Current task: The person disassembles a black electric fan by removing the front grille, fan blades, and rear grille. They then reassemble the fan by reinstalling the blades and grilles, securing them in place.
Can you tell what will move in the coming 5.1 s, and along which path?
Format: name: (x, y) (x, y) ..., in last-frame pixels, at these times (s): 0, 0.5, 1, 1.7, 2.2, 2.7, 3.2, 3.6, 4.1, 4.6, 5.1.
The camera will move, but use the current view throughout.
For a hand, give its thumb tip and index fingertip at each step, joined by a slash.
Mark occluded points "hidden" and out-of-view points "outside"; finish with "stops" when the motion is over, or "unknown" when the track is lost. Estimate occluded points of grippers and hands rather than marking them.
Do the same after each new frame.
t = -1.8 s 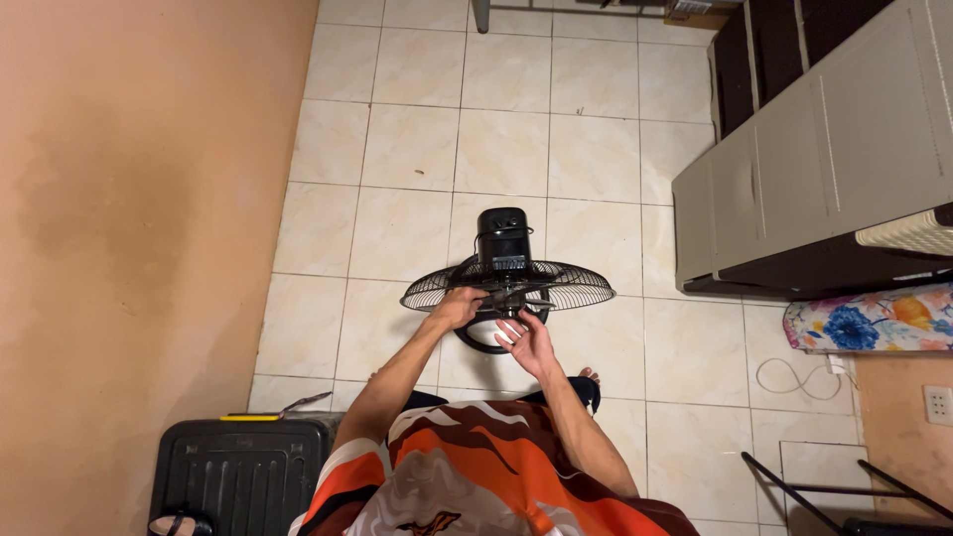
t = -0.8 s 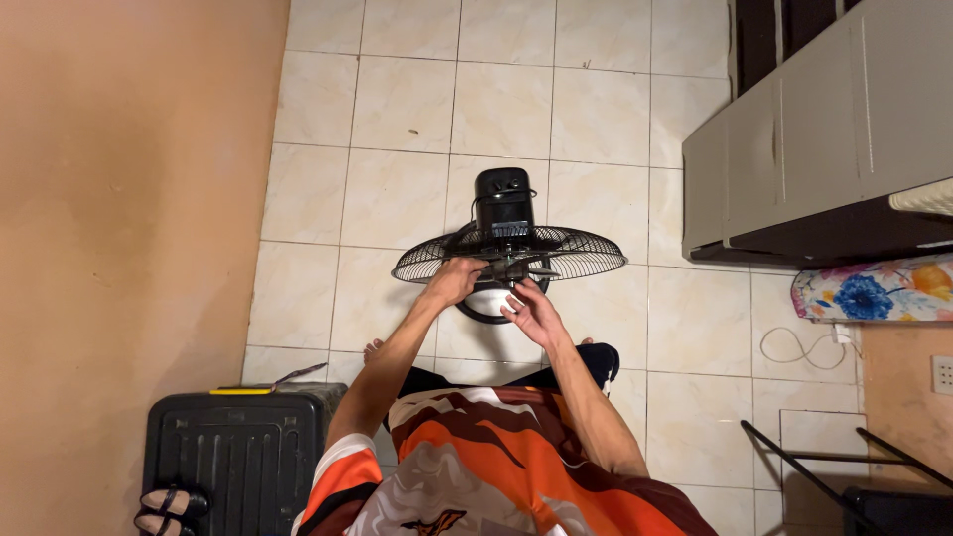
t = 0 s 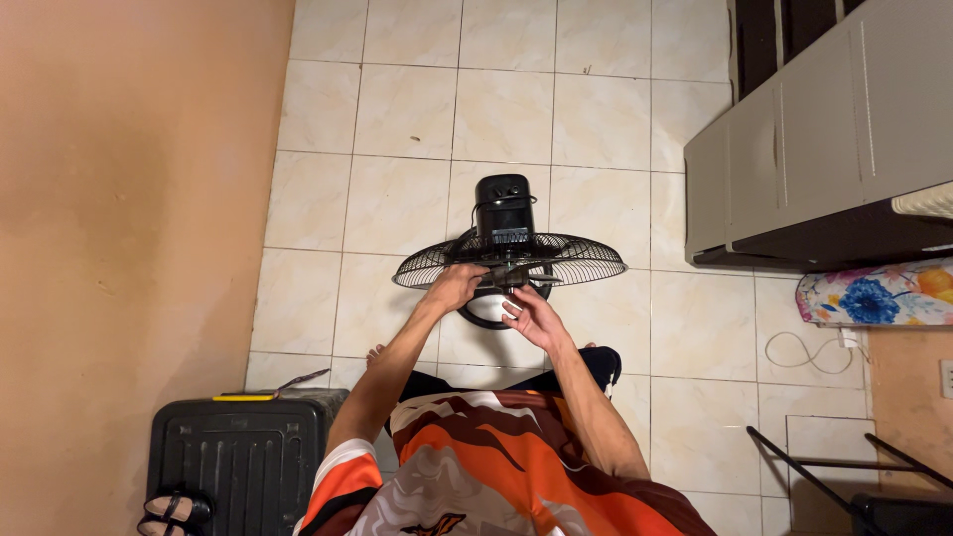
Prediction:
black electric stand fan: (508, 246) (513, 251) (510, 250) (505, 248) (501, 253) (378, 259) stops
black blade locking cap: (509, 290) (510, 296) (510, 291) (505, 289) (329, 384) stops
left hand: (478, 279)/(487, 269) (487, 285)/(492, 276) (484, 285)/(494, 272) (480, 282)/(495, 268) (484, 289)/(489, 265) (473, 318)/(475, 313) (705, 459)/(726, 456) outside outside outside outside
right hand: (515, 287)/(515, 287) (514, 289)/(501, 298) (501, 294)/(503, 301) (493, 301)/(508, 303) (495, 301)/(495, 309) (609, 334)/(602, 335) (729, 531)/(731, 522) outside outside outside outside

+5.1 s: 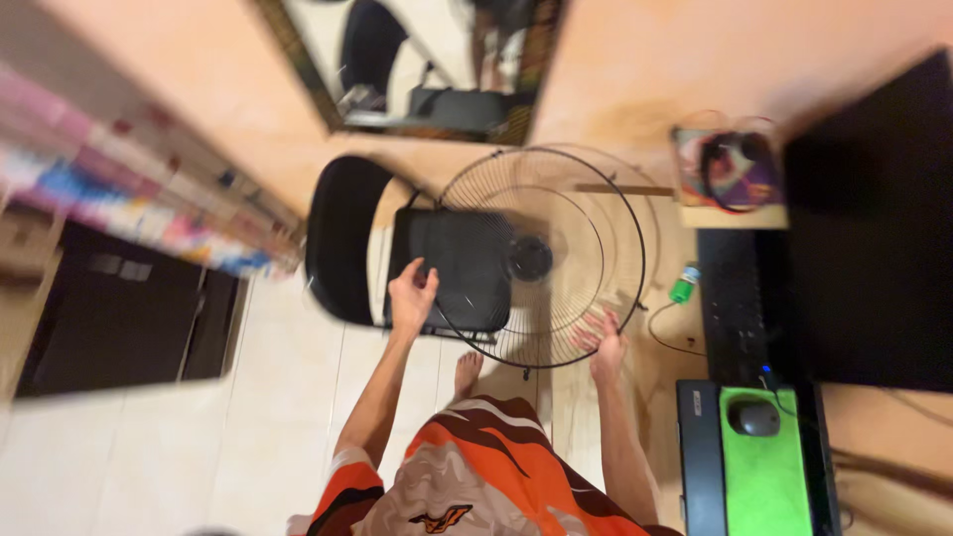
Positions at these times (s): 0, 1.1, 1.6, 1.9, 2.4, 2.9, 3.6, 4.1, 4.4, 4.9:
black wire front grille: (529, 258) outside outside outside outside outside outside outside stops
left hand: (435, 272)/(422, 260) outside outside outside outside outside outside outside outside outside
right hand: (611, 313)/(604, 305) outside outside outside outside outside outside outside outside outside

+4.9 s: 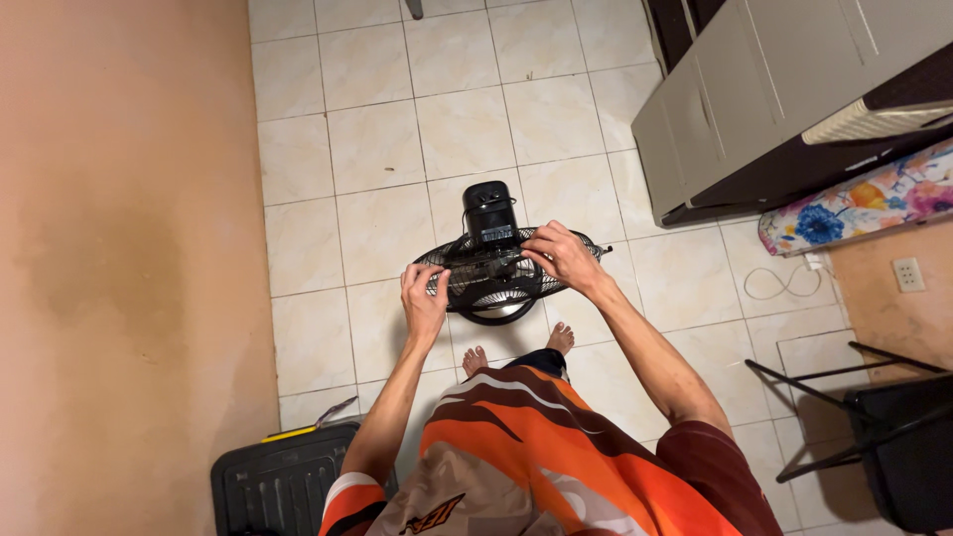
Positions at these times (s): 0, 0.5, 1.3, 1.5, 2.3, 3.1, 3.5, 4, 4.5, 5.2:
left hand: (446, 272)/(441, 269) (413, 272)/(406, 269) (405, 283)/(401, 284) (403, 278)/(401, 279) (396, 274)/(408, 276) (408, 281)/(405, 287) (411, 281)/(410, 286) (411, 283)/(411, 283) (411, 280)/(412, 284) (402, 280)/(416, 279)
right hand: (525, 255)/(525, 247) (526, 259)/(527, 249) (531, 261)/(531, 250) (531, 263)/(530, 252) (531, 259)/(530, 250) (532, 265)/(532, 255) (481, 264)/(481, 240) (426, 289)/(427, 286) stops

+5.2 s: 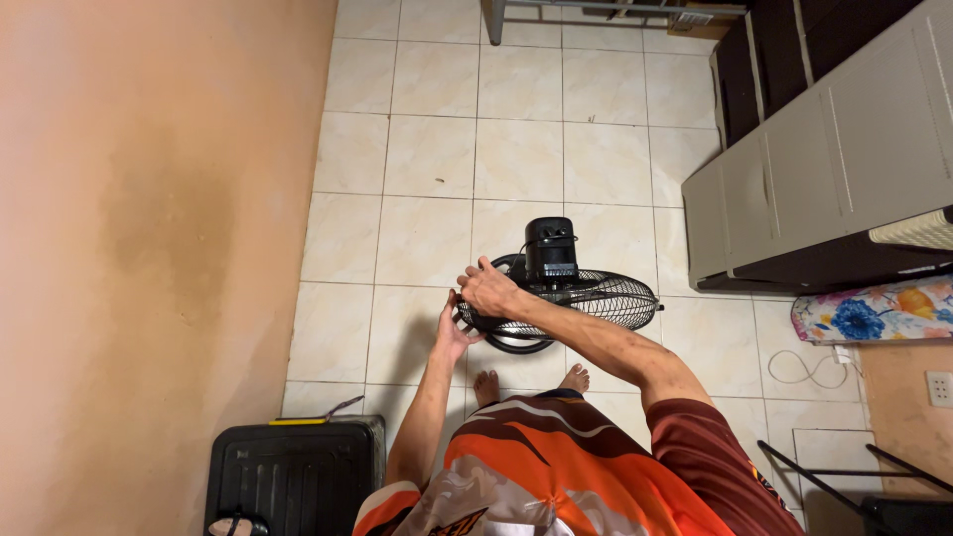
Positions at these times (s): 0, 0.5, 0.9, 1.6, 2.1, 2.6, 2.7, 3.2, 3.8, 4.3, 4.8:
left hand: (451, 289)/(460, 291) (455, 292)/(459, 294) (462, 283)/(447, 268) (620, 334)/(641, 289) (630, 319)/(650, 286) (638, 308)/(650, 288) (638, 307)/(648, 289) (654, 309)/(658, 287) (540, 364)/(541, 373) (497, 295)/(510, 290) (485, 292)/(496, 283)
right hand: (475, 299)/(475, 297) (469, 303)/(474, 295) (522, 274)/(524, 263) (639, 324)/(649, 288) (643, 316)/(657, 290) (648, 311)/(658, 283) (650, 310)/(658, 283) (657, 307)/(658, 286) (618, 319)/(596, 321) (600, 319)/(577, 296) (599, 319)/(573, 299)

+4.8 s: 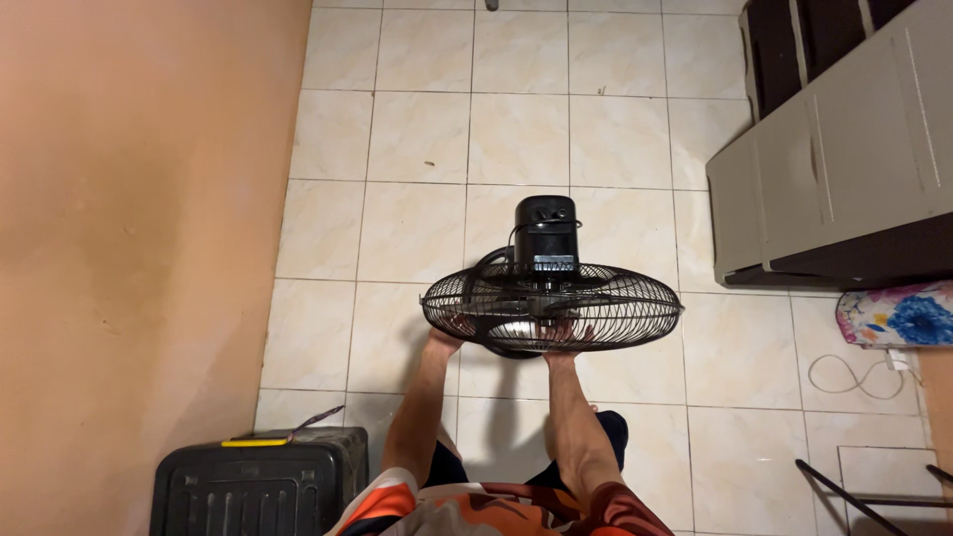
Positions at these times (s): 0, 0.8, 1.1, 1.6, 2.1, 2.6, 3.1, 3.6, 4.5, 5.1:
black electric stand fan: (546, 274) (541, 277) (545, 274) (541, 274) (540, 279) (540, 284) (541, 282) (549, 283) (564, 300) (564, 300)
black wire front grille: (551, 323) (551, 329) (554, 326) (547, 324) (544, 330) (543, 332) (546, 330) (557, 332) (566, 362) (566, 362)
left hand: (459, 292)/(473, 281) (444, 293)/(461, 294) (452, 298)/(466, 296) (438, 289)/(464, 292) (437, 291)/(461, 288) (422, 281)/(445, 281) (407, 281)/(430, 282) (434, 290)/(455, 282) outside outside
right hand: (596, 322)/(566, 298) (623, 307)/(580, 300) (623, 308)/(584, 305) (619, 293)/(575, 303) (611, 300)/(591, 298) (622, 296)/(595, 298) (652, 294)/(624, 291) (673, 287)/(638, 287) (727, 507)/(715, 507) outside

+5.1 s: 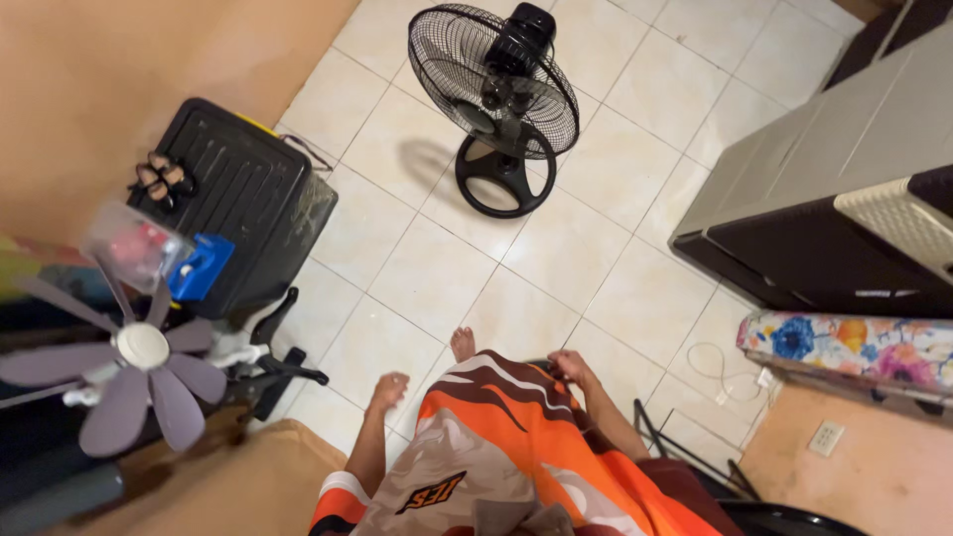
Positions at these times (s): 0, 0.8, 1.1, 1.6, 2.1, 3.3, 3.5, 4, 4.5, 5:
black electric stand fan: (508, 82) (508, 82) (508, 82) (508, 82) (498, 118) stops
black wire front grille: (475, 107) (475, 107) (475, 107) (475, 107) (480, 141) (487, 146) (486, 146) (486, 149) (486, 143) (486, 140)
left hand: (417, 371)/(417, 374) (540, 411)/(531, 403) (537, 359)/(521, 335) (555, 154)/(569, 120) (560, 142)/(555, 126) (567, 138)/(559, 131) stops
right hand: (544, 349)/(540, 353) (640, 371)/(633, 374) (620, 309)/(608, 311) (575, 151)/(569, 157) (574, 160)/(561, 162) (580, 163)/(566, 173) (577, 166)/(566, 174) (584, 153)/(565, 163) (582, 158)/(574, 172) (584, 160)/(572, 168)

